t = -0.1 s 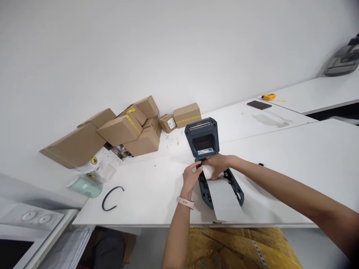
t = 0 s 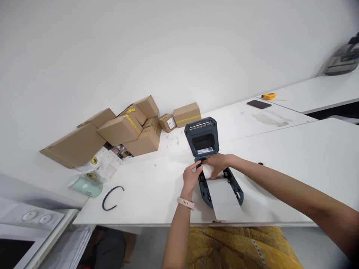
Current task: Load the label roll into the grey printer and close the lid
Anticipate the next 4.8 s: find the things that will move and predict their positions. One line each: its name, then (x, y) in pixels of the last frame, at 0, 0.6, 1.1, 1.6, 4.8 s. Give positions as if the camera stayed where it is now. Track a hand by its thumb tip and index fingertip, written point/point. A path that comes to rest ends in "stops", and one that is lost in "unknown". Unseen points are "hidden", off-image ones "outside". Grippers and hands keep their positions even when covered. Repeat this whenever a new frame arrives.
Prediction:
grey label printer: (212, 163) (212, 162) (212, 161) (212, 161) (218, 179)
left hand: (202, 167)/(201, 161) (198, 178)/(199, 165) (226, 211)/(234, 210) (228, 214)/(237, 212) unknown
right hand: (214, 180)/(202, 166) (214, 180)/(201, 165) (207, 175)/(201, 165) (203, 159)/(201, 156) (243, 192)/(234, 177)

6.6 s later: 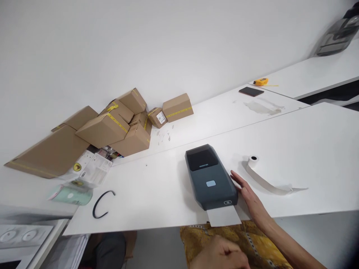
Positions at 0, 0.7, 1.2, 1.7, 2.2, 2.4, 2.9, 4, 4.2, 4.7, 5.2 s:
grey label printer: (210, 178) (207, 176) (208, 178) (208, 177) (207, 175) (204, 173) (204, 162) stops
wide white label roll: hidden hidden hidden hidden hidden (202, 170) (202, 170) (202, 169) (202, 169) (204, 171) (235, 153)
left hand: (251, 252)/outside (204, 197)/(188, 180) (207, 203)/(188, 183) (210, 205)/(190, 184) (188, 196)/(184, 177) (173, 178)/(177, 161) (189, 163)/(186, 157) (190, 164)/(181, 153) (191, 164)/(180, 151) (190, 164)/(180, 152) (191, 162)/(183, 152)
right hand: (241, 187)/(231, 173) (210, 200)/(207, 183) (217, 199)/(215, 174) (223, 191)/(224, 167) (226, 183)/(216, 162) (210, 160)/(201, 142) (187, 112)/(189, 119) (205, 176)/(187, 158) (206, 177)/(187, 158) (213, 180)/(187, 159) (240, 161)/(225, 147)

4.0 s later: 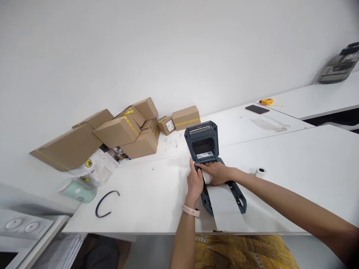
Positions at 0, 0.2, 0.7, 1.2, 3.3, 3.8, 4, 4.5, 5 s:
wide white label roll: (211, 176) (211, 177) (214, 177) (244, 163) (238, 166) stops
small narrow white label roll: (261, 173) (261, 173) hidden hidden hidden (212, 174) (212, 174) (215, 179) (215, 179)
left hand: (199, 169)/(191, 159) (200, 169)/(191, 157) (200, 169)/(190, 158) (201, 168)/(192, 158) (204, 170)/(193, 159) (203, 170)/(194, 161) (204, 169)/(194, 161) (223, 215)/(222, 199) (222, 216)/(229, 220)
right hand: (213, 183)/(196, 164) (214, 184)/(196, 164) (223, 186)/(198, 165) (249, 171)/(234, 156) unknown

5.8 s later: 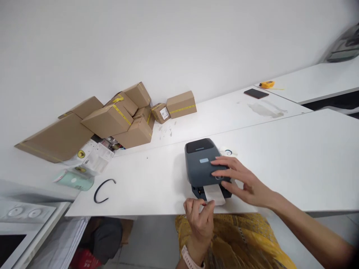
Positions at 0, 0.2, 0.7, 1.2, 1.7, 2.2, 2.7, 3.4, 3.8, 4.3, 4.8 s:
grey label printer: (206, 167) (207, 170) (208, 172) (208, 173) (209, 172) (207, 172) (207, 172) (206, 171) (207, 171) (207, 166) (204, 158)
left hand: (207, 203)/(214, 204) (208, 203)/(215, 204) (197, 195)/(187, 181) (197, 182)/(190, 173) (194, 188)/(186, 180) (222, 195)/(229, 207) (225, 200)/(236, 214) (189, 192)/(182, 177) (202, 192)/(188, 177) (180, 171)/(179, 158) (193, 159)/(188, 156)
right hand: (224, 180)/(213, 175) (225, 192)/(214, 184) (220, 181)/(226, 166) (222, 182)/(225, 169) (226, 186)/(229, 168) (231, 192)/(219, 180) (230, 192)/(219, 180) (209, 187)/(205, 176) (221, 186)/(220, 169) (218, 154)/(210, 140) (197, 101)/(197, 113)

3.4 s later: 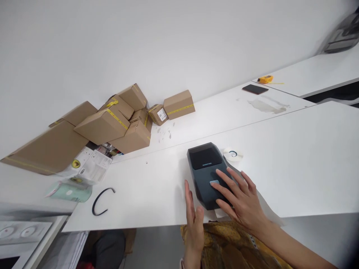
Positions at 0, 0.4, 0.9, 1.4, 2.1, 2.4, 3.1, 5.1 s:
grey label printer: (211, 176) (213, 177) (219, 176) (209, 164) stops
wide white label roll: (233, 157) (233, 157) (233, 157) (233, 157) (233, 157) (233, 157) (233, 157) (248, 156)
small narrow white label roll: hidden hidden (210, 177) (210, 177) (210, 175) (221, 168) (251, 151) hidden
left hand: (195, 203)/(186, 185) (210, 202)/(192, 184) (183, 181)/(181, 165) (196, 163)/(190, 160) (195, 164)/(188, 153) (193, 164)/(187, 152) (193, 164)/(186, 154) (193, 165)/(183, 156)
right hand: (217, 196)/(212, 184) (230, 194)/(227, 175) (226, 161)/(216, 144) (197, 101)/(197, 114) (207, 161)/(203, 164) unknown

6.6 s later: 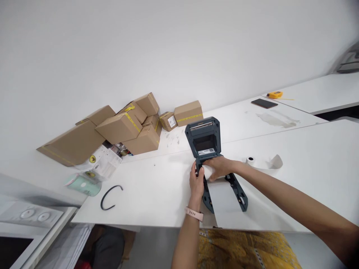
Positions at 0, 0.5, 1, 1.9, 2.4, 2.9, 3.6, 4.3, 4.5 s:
grey label printer: (214, 164) (214, 163) (216, 168) (219, 181) stops
left hand: (201, 167)/(195, 161) (206, 209)/(196, 202) (230, 220)/(242, 231) (237, 224)/(248, 238) unknown
right hand: (210, 181)/(201, 166) (238, 132)/(233, 126) (214, 125)/(207, 130) (239, 199)/(230, 196) (237, 190)/(239, 176) (236, 191)/(234, 177) (248, 201)/(233, 188) (245, 199)/(232, 189) (232, 197)/(220, 188)

